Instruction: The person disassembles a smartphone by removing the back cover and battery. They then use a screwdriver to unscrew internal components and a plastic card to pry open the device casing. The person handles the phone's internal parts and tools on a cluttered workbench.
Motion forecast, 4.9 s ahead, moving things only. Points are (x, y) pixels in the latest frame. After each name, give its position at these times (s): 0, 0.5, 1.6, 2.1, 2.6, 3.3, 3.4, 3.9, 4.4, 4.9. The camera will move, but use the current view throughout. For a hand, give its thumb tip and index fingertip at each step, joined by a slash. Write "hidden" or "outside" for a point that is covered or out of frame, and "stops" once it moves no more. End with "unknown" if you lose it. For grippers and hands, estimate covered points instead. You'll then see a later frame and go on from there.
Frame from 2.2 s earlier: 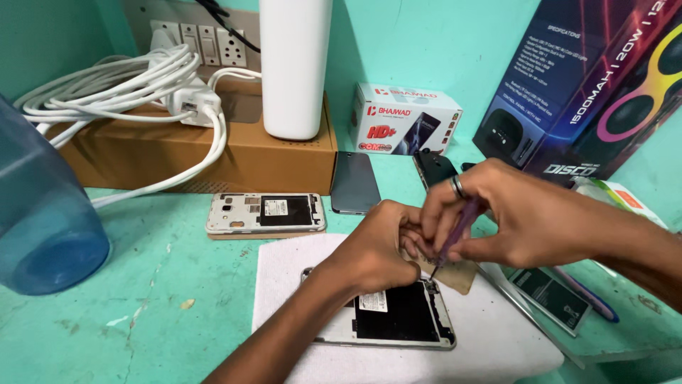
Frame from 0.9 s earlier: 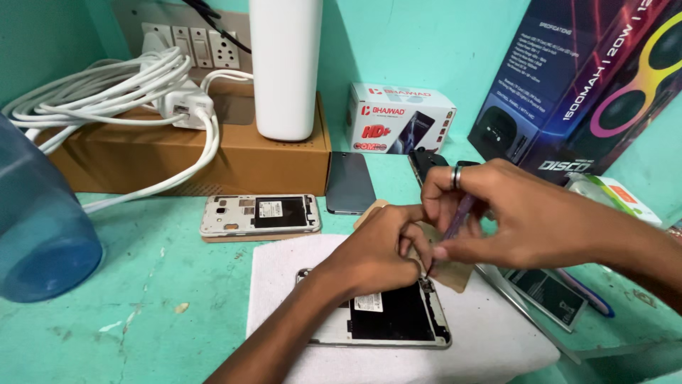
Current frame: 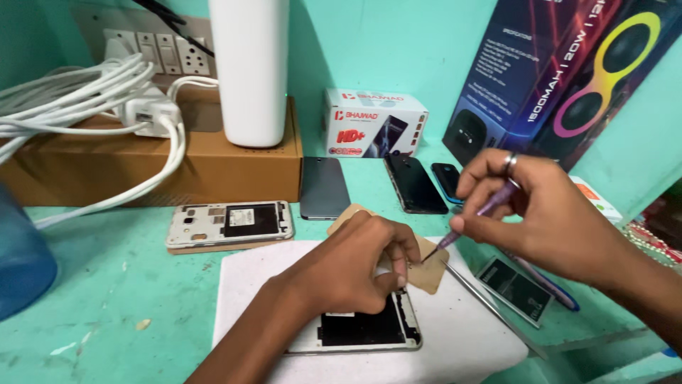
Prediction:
purple precision screwdriver: (477, 214) (523, 255) (528, 304) (505, 309) (502, 309) (471, 306) (470, 304) (471, 303) (468, 298) (477, 289)
left hand: (390, 285)/(412, 265) (366, 288)/(375, 277) (353, 269)/(340, 264) (357, 290)/(365, 280) (370, 296)/(371, 292) (378, 298)/(376, 296) (378, 298)/(376, 296) (380, 298)/(379, 298) (376, 297)/(375, 292) (380, 310)/(417, 316)
right hand: (454, 226)/(464, 199) (503, 260)/(515, 221) (518, 307)/(534, 266) (496, 312)/(516, 273) (482, 309)/(496, 299) (458, 303)/(502, 276) (455, 299)/(500, 273) (459, 299)/(501, 273) (450, 292)/(475, 274) (462, 291)/(477, 265)

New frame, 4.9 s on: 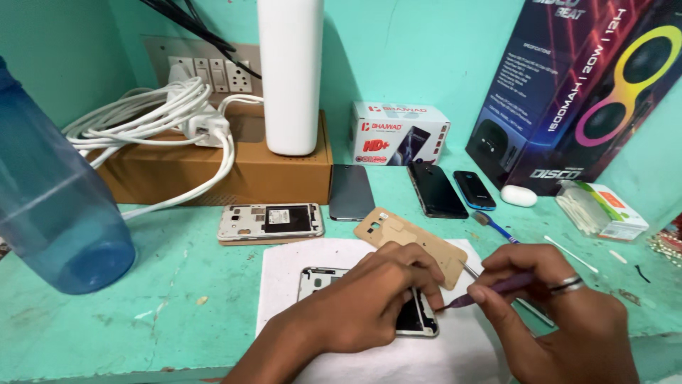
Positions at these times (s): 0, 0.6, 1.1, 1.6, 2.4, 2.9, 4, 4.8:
purple precision screwdriver: (494, 290) (482, 296) (475, 295) (448, 291) (458, 280) (450, 288) (452, 289) (453, 293)
left hand: (400, 306)/(435, 313) (381, 323)/(431, 331) (380, 322)/(428, 331) (391, 321)/(427, 326) (383, 304)/(409, 279) (391, 310)/(413, 295) stops
right hand: (479, 291)/(494, 267) (468, 301)/(478, 268) (456, 304)/(468, 279) (438, 288)/(460, 284) (454, 291)/(469, 282) (434, 281)/(478, 273) (440, 296)/(484, 276) (441, 281)/(491, 272)

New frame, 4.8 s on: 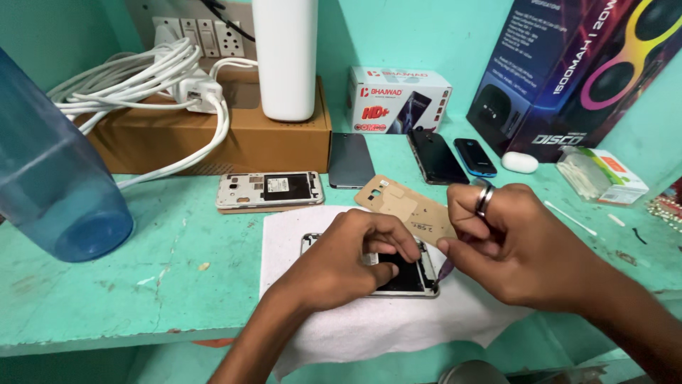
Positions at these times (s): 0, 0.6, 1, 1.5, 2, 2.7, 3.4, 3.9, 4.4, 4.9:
purple precision screwdriver: (453, 257) (451, 255) (458, 260) (458, 263) (469, 252) (512, 222) (500, 218) (503, 218) (518, 200) (526, 202)
left hand: (392, 275)/(412, 260) (383, 263)/(413, 258) (381, 261)/(413, 254) (389, 260)/(415, 247) (394, 259)/(415, 244) (390, 261)/(411, 248) (390, 261)/(412, 249) (394, 254)/(407, 237) (396, 257)/(403, 248) (399, 257)/(405, 251)
right hand: (442, 246)/(492, 236) (439, 253)/(477, 238) (439, 249)/(492, 240) (445, 260)/(480, 249) (453, 253)/(494, 249) (489, 224)/(514, 215) (480, 221)/(503, 208) (481, 217)/(505, 201) (519, 200)/(535, 174) (535, 179)/(533, 189)

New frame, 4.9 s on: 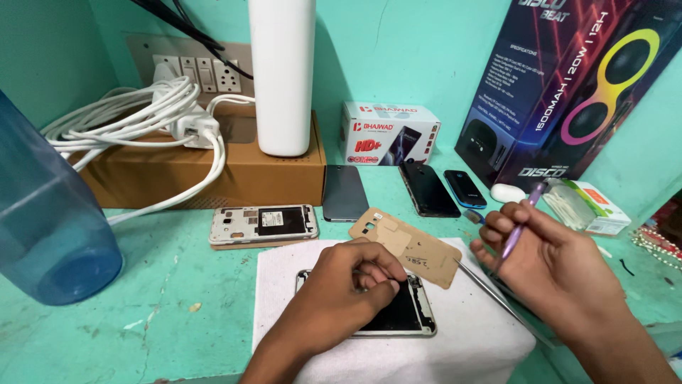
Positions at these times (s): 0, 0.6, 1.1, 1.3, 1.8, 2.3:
purple precision screwdriver: (516, 233) (456, 264) (444, 267) (442, 276) (437, 286) (455, 250)
left hand: (394, 290)/(400, 284) (392, 289)/(398, 283) (391, 286)/(396, 278) (397, 276)/(397, 276) (397, 278)/(399, 282) (390, 275)/(395, 281)
right hand: (523, 210)/(522, 220) (433, 268)/(433, 255) (425, 264)/(427, 259) (432, 283)/(428, 275) (422, 282)/(409, 260) (424, 266)/(421, 249)

